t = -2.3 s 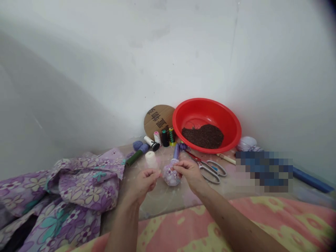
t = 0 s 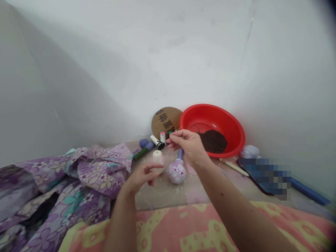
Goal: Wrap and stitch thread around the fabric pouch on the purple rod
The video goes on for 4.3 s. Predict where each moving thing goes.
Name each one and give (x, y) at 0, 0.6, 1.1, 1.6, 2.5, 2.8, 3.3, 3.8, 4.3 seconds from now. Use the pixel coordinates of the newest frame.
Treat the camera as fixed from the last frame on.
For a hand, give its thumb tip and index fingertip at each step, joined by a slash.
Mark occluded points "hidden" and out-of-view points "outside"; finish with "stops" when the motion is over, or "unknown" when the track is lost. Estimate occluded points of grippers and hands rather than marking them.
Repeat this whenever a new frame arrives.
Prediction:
needle with white thread: (169, 138) (164, 149) (158, 130) (176, 117) (168, 148) (165, 148) (165, 128) (171, 121) (186, 133)
left hand: (160, 174)/(164, 169) (163, 166)/(165, 172) (162, 172)/(165, 178) (162, 176)/(155, 184) (171, 166)/(174, 160) (169, 168)/(168, 175) (173, 176)/(168, 183) (171, 178)/(167, 185) (164, 187)/(166, 179)
right hand: (171, 136)/(171, 137) (167, 147)/(166, 147) (162, 129)/(161, 130) (185, 110)/(184, 111) (169, 147)/(170, 147) (168, 145)/(168, 145) (169, 129)/(171, 130) (179, 117)/(178, 117) (191, 130)/(191, 129)

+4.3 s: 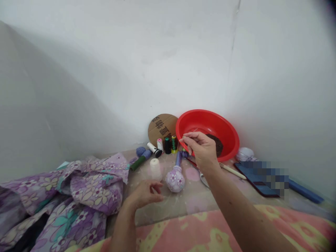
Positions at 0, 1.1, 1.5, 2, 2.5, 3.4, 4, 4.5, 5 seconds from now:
needle with white thread: (181, 141) (177, 169) (202, 155) (213, 155) (179, 170) (182, 168) (194, 161) (195, 162) (168, 181)
left hand: (162, 198)/(164, 189) (174, 175)/(173, 184) (165, 177)/(164, 182) (165, 176)/(163, 182) (165, 176)/(165, 182) (169, 178)/(169, 183) (168, 181)/(168, 188) (166, 182)/(165, 189) (165, 183)/(167, 189)
right hand: (185, 138)/(186, 136) (181, 165)/(181, 169) (208, 152)/(207, 153) (212, 152)/(213, 152) (181, 172)/(180, 168) (187, 166)/(187, 170) (198, 158)/(198, 163) (198, 161)/(196, 157) (171, 181)/(169, 181)

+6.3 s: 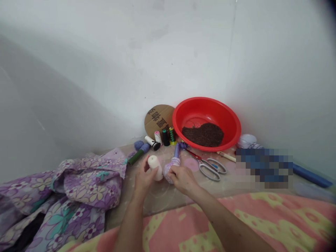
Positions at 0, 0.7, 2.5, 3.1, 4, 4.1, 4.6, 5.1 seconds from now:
large white thread spool: (155, 167) (149, 166) (146, 166) (145, 165) (144, 162) stops
needle with white thread: (168, 174) (169, 169) (192, 151) (204, 146) (188, 155) (185, 159) (180, 167) (184, 162)
right hand: (171, 174)/(170, 178) (173, 169)/(172, 173) (196, 150)/(196, 153) (207, 145)/(205, 148) (190, 156)/(191, 160) (187, 159)/(188, 164) (182, 166)/(183, 172) (191, 156)/(191, 160)

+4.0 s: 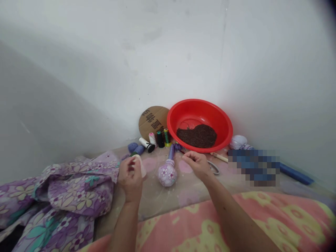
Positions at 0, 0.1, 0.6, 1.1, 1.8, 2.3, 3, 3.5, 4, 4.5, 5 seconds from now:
needle with white thread: (181, 157) (178, 161) (174, 170) (178, 165) (183, 158) (188, 154) (178, 158) (174, 169) (173, 169) (171, 169) (156, 176)
left hand: (140, 162)/(135, 158) (151, 164)/(152, 161) (172, 173)/(173, 177) (168, 180)/(168, 188) (156, 178)/(153, 184) (153, 175)/(150, 183) (150, 175)/(147, 181) (151, 181)/(147, 187) (159, 182)/(157, 188) (160, 182)/(158, 189) (154, 178)/(151, 185)
right hand: (183, 158)/(184, 162) (180, 161)/(182, 166) (175, 168)/(176, 174) (184, 158)/(185, 162) (195, 149)/(193, 153) (198, 150)/(199, 144) (181, 158)/(180, 160) (178, 170)/(173, 169) (178, 170)/(173, 170) (174, 168)/(173, 171) (161, 178)/(157, 174)

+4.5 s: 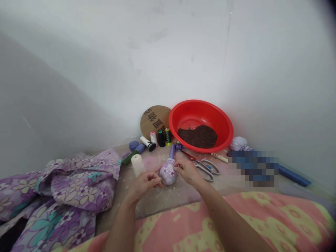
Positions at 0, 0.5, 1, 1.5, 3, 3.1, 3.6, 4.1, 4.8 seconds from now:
large white thread spool: (138, 165) (138, 165) (138, 165) (138, 165) (138, 165) (138, 165) (138, 165) (140, 172) (139, 169)
needle with white thread: (173, 167) (158, 174) (161, 174) (172, 165) (156, 180) (155, 181) (155, 177) (159, 175) (164, 172)
left hand: (162, 179)/(160, 186) (156, 176)/(154, 182) (156, 177)/(152, 184) (155, 176)/(151, 184) (153, 181)/(150, 189) (153, 181)/(150, 189) (144, 173)/(145, 175) (143, 173)/(138, 157) (145, 164)/(138, 160)
right hand: (175, 167)/(174, 169) (164, 176)/(160, 172) (165, 172)/(167, 178) (179, 160)/(178, 165) (164, 177)/(159, 171) (158, 183)/(154, 180) (162, 179)/(165, 185) unknown

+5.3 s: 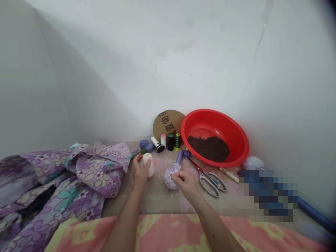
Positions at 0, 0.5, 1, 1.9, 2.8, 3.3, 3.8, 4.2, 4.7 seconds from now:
needle with white thread: (170, 176) (170, 178) (170, 181) (169, 179) (168, 181) (164, 185) (162, 190) stops
left hand: (149, 160)/(141, 155) (162, 184)/(160, 180) (166, 186)/(160, 182) unknown
right hand: (172, 176)/(175, 184) (173, 177)/(176, 184) (174, 177)/(176, 183) (175, 177)/(177, 184) (171, 182)/(172, 189) (169, 190)/(170, 196) (169, 201)/(168, 207) (169, 208)/(166, 213) (173, 201)/(174, 211)

